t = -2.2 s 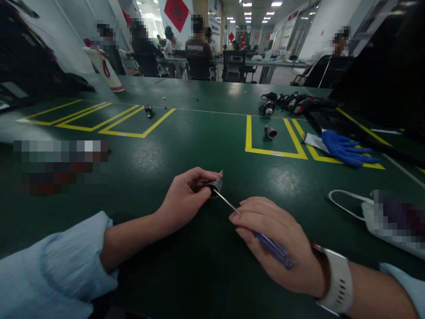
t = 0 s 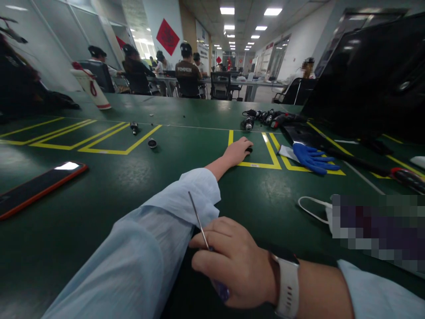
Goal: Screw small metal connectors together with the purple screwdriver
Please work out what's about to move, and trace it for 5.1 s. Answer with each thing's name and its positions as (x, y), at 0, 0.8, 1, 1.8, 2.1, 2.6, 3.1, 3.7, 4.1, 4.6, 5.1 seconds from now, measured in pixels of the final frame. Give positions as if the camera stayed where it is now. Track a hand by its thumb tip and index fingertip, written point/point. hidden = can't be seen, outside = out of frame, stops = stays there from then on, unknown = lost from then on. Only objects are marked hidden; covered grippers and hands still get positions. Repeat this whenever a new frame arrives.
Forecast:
purple-handled screwdriver: (207, 247) (228, 219) (231, 214) (233, 212) (233, 207) (229, 217) (223, 217) (231, 213) (221, 223) (214, 236) (221, 216)
small metal connector: (249, 149) (204, 202) (203, 196) (191, 188) (189, 188) (190, 191) (191, 194) (189, 195) (188, 198) (186, 202) (182, 191)
left hand: (249, 152)/(253, 147) (198, 219)/(216, 208) (195, 220)/(214, 214) (190, 198)/(199, 183) (192, 195)/(193, 178) (193, 198)/(194, 181) (193, 201)/(195, 184) (192, 202)/(196, 184) (195, 204)/(196, 189) (195, 204)/(195, 193) (190, 195)/(190, 181)
right hand: (206, 276)/(191, 274) (221, 232)/(207, 235) (223, 228)/(210, 228) (226, 216)/(214, 204) (225, 208)/(221, 207) (222, 215)/(219, 221) (217, 217)/(216, 225) (223, 213)/(219, 218) (213, 228)/(203, 226) (207, 238)/(198, 237) (213, 214)/(211, 222)

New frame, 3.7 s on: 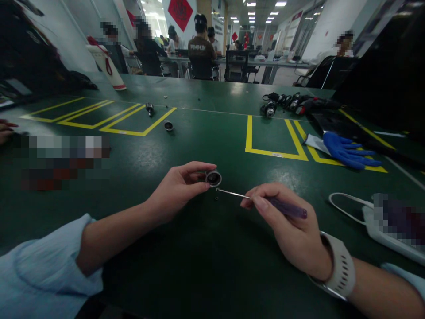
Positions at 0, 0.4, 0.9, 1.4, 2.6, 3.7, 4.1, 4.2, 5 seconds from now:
purple-handled screwdriver: (262, 201) (249, 211) (242, 223) (248, 203) (252, 202) (243, 218) stops
small metal connector: (213, 179) (212, 182) (210, 187) (204, 175) (210, 183) (209, 190) (209, 191) (209, 190) (208, 186)
left hand: (215, 186)/(217, 168) (219, 189)/(218, 173) (217, 188)/(217, 177) (212, 179)/(211, 164) (214, 184)/(218, 172) (217, 187)/(222, 180) (216, 188)/(221, 182) (216, 187)/(221, 181) (216, 185)/(220, 176)
right hand: (252, 200)/(247, 206) (241, 215)/(230, 212) (234, 225)/(225, 223) (239, 201)/(236, 209) (244, 206)/(236, 203) (235, 221)/(225, 220) (234, 221)/(225, 219) (235, 222)/(225, 219) (234, 226)/(224, 223)

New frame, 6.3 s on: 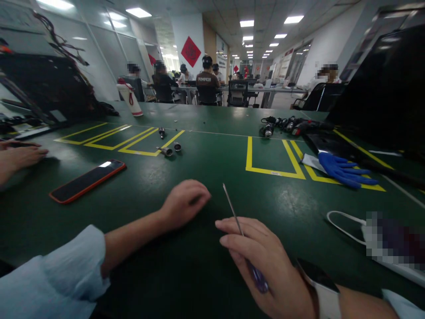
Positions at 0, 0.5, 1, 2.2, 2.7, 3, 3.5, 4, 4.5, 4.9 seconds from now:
purple-handled screwdriver: (243, 237) (216, 272) (223, 261) (259, 218) (258, 236) (258, 221) (255, 229) (251, 215) (245, 199) (247, 199)
small metal connector: (167, 152) (167, 152) (167, 152) (214, 204) (221, 212) (220, 209) (221, 208) (218, 196) (214, 190) (215, 186)
right hand: (235, 253)/(218, 245) outside/(202, 305) (210, 294)/(212, 281) (264, 206)/(250, 216) (248, 229)/(246, 244) (250, 214)/(251, 225) (245, 221)/(243, 236) (240, 209)/(239, 217) (239, 192)/(239, 197) (240, 192)/(236, 197)

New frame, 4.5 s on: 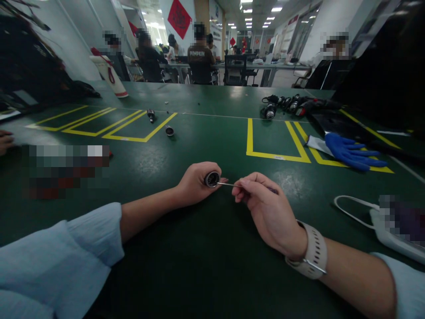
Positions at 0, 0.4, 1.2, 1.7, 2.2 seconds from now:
purple-handled screwdriver: (248, 188) (250, 187) (246, 190) (247, 189) (245, 199)
right hand: (241, 180)/(241, 186) (242, 180)/(237, 186) (240, 183)/(234, 186) (240, 181)/(235, 186) (236, 193)/(237, 207)

